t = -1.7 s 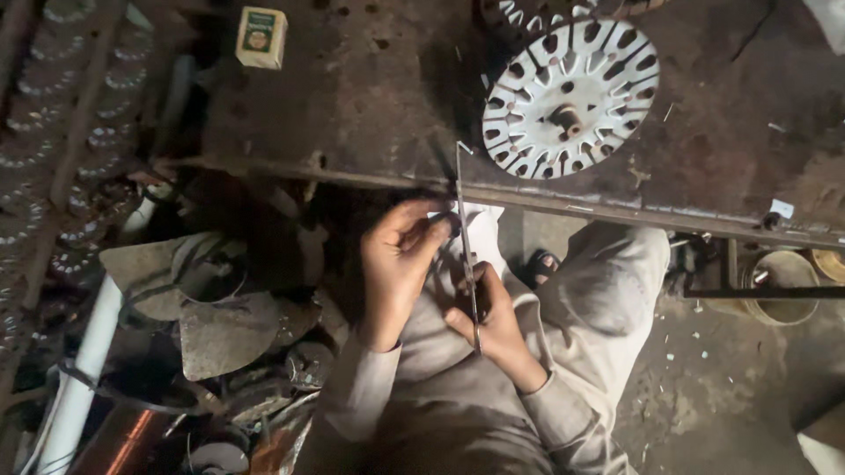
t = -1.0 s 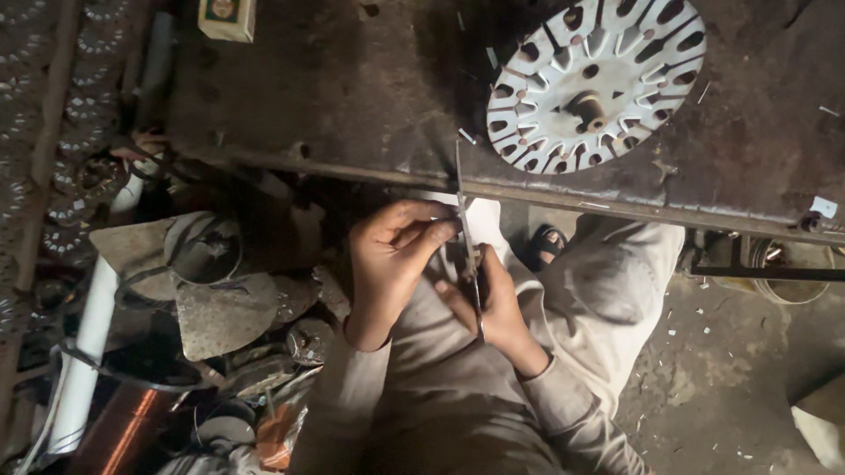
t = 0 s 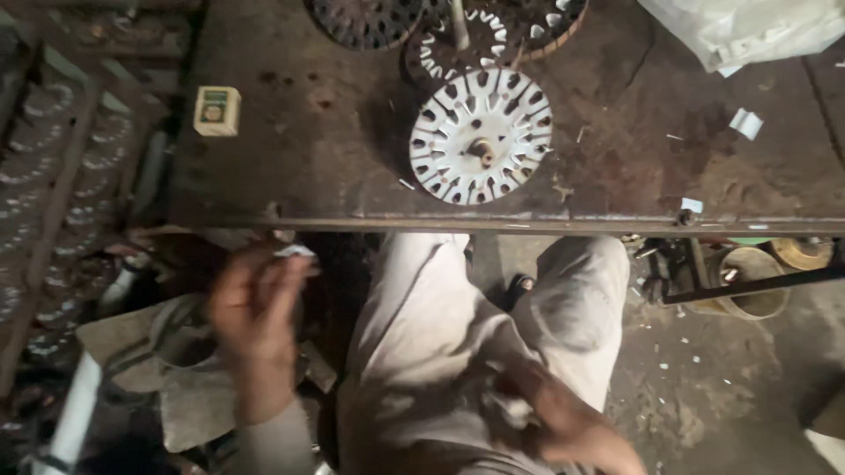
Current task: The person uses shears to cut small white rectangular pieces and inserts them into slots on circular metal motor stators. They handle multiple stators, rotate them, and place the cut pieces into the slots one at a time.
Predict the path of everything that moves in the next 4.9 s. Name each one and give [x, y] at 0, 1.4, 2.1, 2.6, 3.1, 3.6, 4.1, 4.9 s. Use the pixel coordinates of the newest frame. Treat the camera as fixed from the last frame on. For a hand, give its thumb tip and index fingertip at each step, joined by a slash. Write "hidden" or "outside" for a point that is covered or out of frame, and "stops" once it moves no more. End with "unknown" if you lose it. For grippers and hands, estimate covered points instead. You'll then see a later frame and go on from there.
large metal shears: [482, 402] [496, 379] stops
white-faced stator with shaft: [481, 137] [481, 137] [482, 122] [484, 122] [498, 125] [492, 132] [505, 131] [510, 139]
small white insulation piece: [294, 251] [472, 125] hidden hidden hidden hidden hidden hidden
left hand: [304, 259]/[290, 240] [458, 138]/[450, 121] [456, 82]/[456, 45] [464, 82]/[461, 45] [479, 88]/[474, 49] [481, 96]/[475, 55] [498, 107]/[484, 60] [497, 107]/[487, 54]
right hand: [504, 427]/[491, 368] [524, 166]/[542, 162] [509, 87]/[550, 77] [512, 90]/[537, 69] [530, 105]/[550, 72] [523, 102]/[548, 75] [560, 110]/[573, 96] [553, 167]/[550, 102]

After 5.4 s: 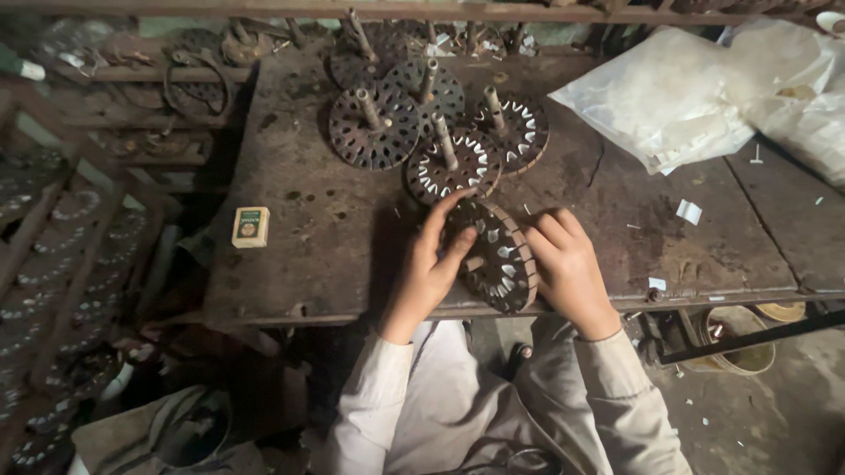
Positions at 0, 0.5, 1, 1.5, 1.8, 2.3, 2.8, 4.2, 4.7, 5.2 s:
white-faced stator with shaft: [494, 255] [559, 176] [558, 171] [564, 179] [575, 176] [576, 175] [568, 177] [566, 177] [567, 177] [573, 178]
dark blue-grey stator with shaft: [374, 125] [374, 125] [374, 125] [374, 125] [383, 132] [363, 136] [327, 142] [328, 147] [330, 135] [392, 199]
left hand: [472, 234]/[467, 198] [486, 246]/[483, 224] [478, 240]/[480, 231] [443, 220]/[437, 201] [397, 128]/[368, 111] [366, 120]/[357, 119] [328, 121]/[313, 123] [376, 166]/[351, 146] [338, 141]/[332, 132] [367, 173]/[360, 166]
right hand: [525, 260]/[523, 236] [591, 194]/[591, 176] [579, 173]/[585, 166] [568, 195]/[616, 144] [585, 201]/[649, 139] [591, 200]/[650, 146] [603, 202]/[646, 145] [572, 195]/[628, 147] stops

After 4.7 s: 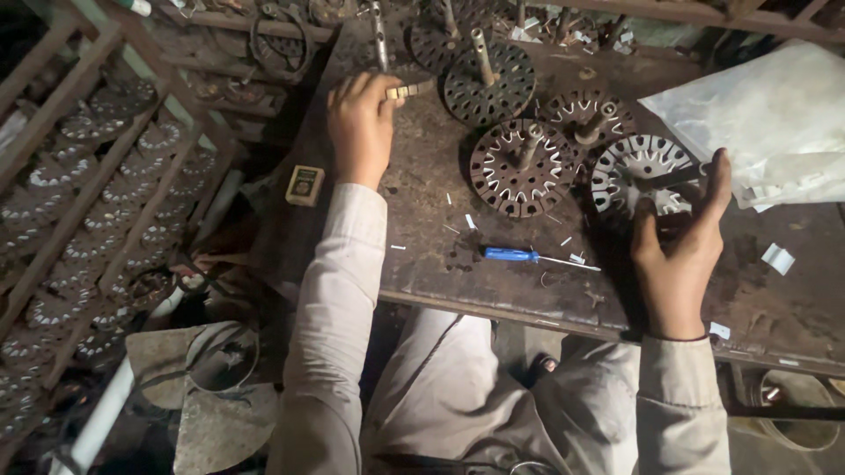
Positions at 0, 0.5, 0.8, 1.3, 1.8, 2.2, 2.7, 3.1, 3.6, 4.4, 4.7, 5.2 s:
white-faced stator with shaft: [643, 182] [648, 181] [650, 179] [646, 177] [646, 185] [652, 189] [656, 191] [656, 188] [656, 190] [660, 190] [667, 186] [667, 186]
dark blue-grey stator with shaft: [392, 92] [443, 175] [543, 279] [588, 259] [569, 244] [561, 239] [562, 241] [557, 235] [559, 242] [538, 203] [545, 212] [603, 257]
left hand: [399, 99]/[394, 89] [420, 135]/[415, 127] [528, 211]/[525, 200] [588, 204]/[586, 197] [549, 307]/[550, 284] [548, 298]/[548, 266] [556, 313]/[548, 299] [551, 299]/[549, 294] [553, 309]/[549, 301] [547, 315]/[546, 281] [550, 303]/[552, 258] [570, 262]/[560, 216]
right hand: [644, 204]/[729, 162] [648, 205]/[736, 156] [654, 204]/[740, 158] [653, 206]/[740, 168] [685, 216]/[765, 188] [681, 213]/[727, 189] [681, 215]/[726, 190] [683, 217]/[732, 187] [679, 221]/[737, 188] [693, 213]/[740, 186] [685, 268]/[694, 264] [618, 326]/[631, 318]

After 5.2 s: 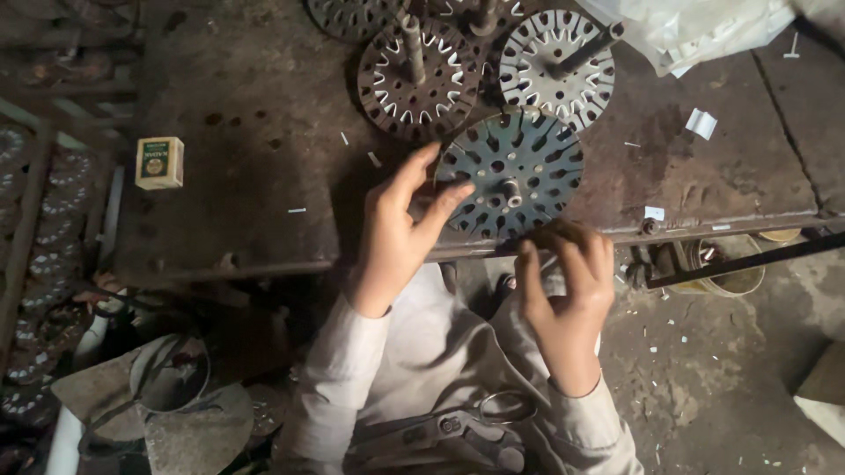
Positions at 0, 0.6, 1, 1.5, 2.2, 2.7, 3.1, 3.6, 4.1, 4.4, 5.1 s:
large metal shears: [450, 425] [450, 425] [450, 425] [450, 425] [483, 396] [484, 382] [481, 371] [431, 323] [432, 322] [432, 325] [437, 332]
dark blue-grey stator with shaft: [508, 173] [507, 175] [506, 175] [494, 157] stops
blue-handled screwdriver: [426, 210] [404, 214] [442, 229] [432, 224] stops
small white insulation piece: [706, 127] [706, 127] [706, 127] [706, 127] hidden hidden hidden [392, 281] [396, 283] [396, 287] hidden
left hand: [465, 191]/[447, 141] [417, 219]/[405, 198] [438, 223]/[425, 186] [416, 244]/[406, 226] [737, 157]/[741, 145] [686, 228]/[694, 226] [630, 248]/[665, 228] [392, 296]/[386, 279] [399, 293]/[393, 282] [398, 299]/[391, 289] [446, 281]/[433, 275]
right hand: [532, 244]/[543, 233] [524, 207]/[585, 149] [520, 202]/[581, 147] [518, 298]/[543, 280] [490, 438]/[483, 404] [470, 412]/[487, 382] [472, 408]/[493, 386] [417, 372]/[432, 338] [415, 348]/[445, 347] [414, 350]/[446, 346] [441, 362]/[457, 360]

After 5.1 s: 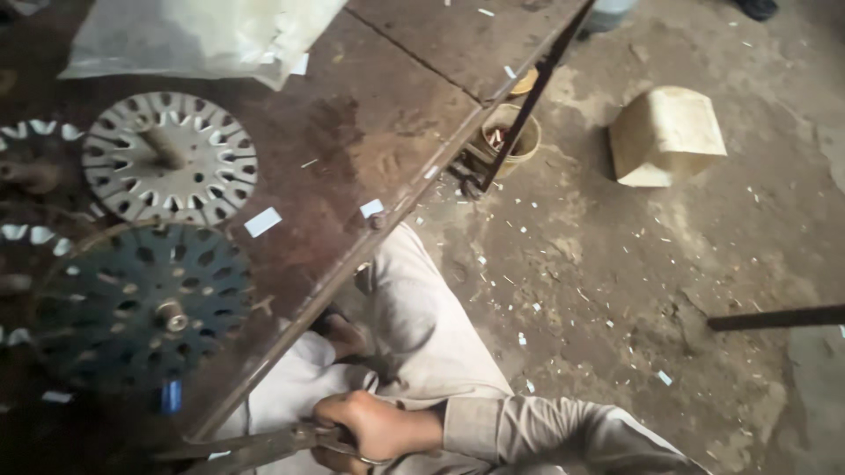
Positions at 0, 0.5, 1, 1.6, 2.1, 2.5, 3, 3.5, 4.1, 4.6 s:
large metal shears: [301, 435] [318, 424] [313, 430] [326, 417] outside stops
dark blue-grey stator with shaft: [145, 303] [145, 303] [145, 303] [145, 303] [145, 303] [145, 303] [145, 303] [145, 303] [148, 301] [171, 286]
small white insulation piece: hidden hidden [247, 470] outside outside [348, 430] [320, 440] [137, 408] hidden hidden
left hand: [253, 401]/[237, 406] [229, 459]/[214, 468] [256, 474]/[244, 473] outside outside outside/[321, 459] [308, 472]/outside outside [45, 342]/outside [75, 321]/[38, 285]
right hand: [323, 460]/[337, 441] [345, 465]/[326, 434] [318, 469]/[328, 441] [338, 454]/[347, 433] outside/[411, 471] [368, 445]/[358, 433] [334, 459]/[319, 455] [115, 470]/[90, 468] [21, 361]/outside [57, 331]/[21, 312]

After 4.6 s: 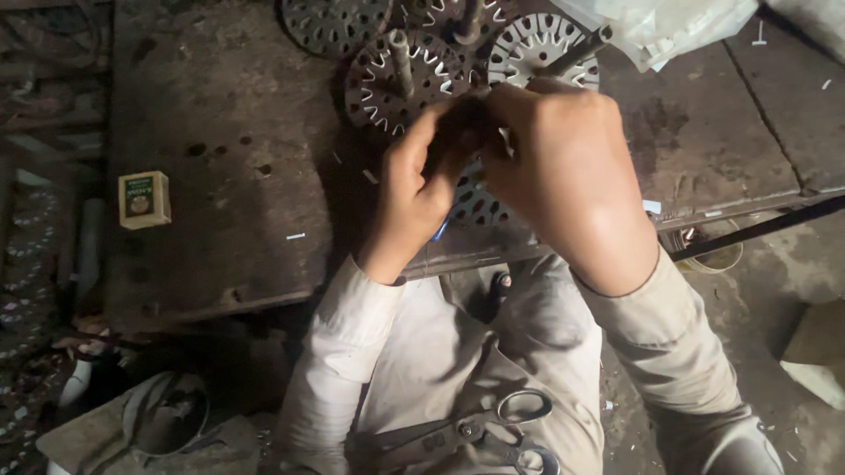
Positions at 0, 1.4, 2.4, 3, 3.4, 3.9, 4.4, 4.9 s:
large metal shears: [469, 429] [469, 429] [469, 425] [486, 430] [464, 382] [411, 332] [419, 328] [421, 350]
dark blue-grey stator with shaft: [482, 161] [504, 158] [485, 145] stops
small white insulation piece: [567, 162] [567, 162] [567, 162] [460, 229] [353, 294] [366, 308] [380, 304] [301, 322]
left hand: [467, 141]/[473, 105] [487, 140]/[481, 94] [624, 261]/[640, 178] [623, 252]/[645, 214] [388, 332]/[370, 289] [369, 323]/[360, 306] [383, 310]/[377, 301] [301, 335]/[283, 328]
right hand: [491, 140]/[492, 115] [554, 150]/[601, 105] [534, 445]/[516, 402] outside/[529, 425] [484, 452]/[458, 388] [405, 395]/[416, 351] [407, 358]/[420, 350] [437, 389]/[458, 367]

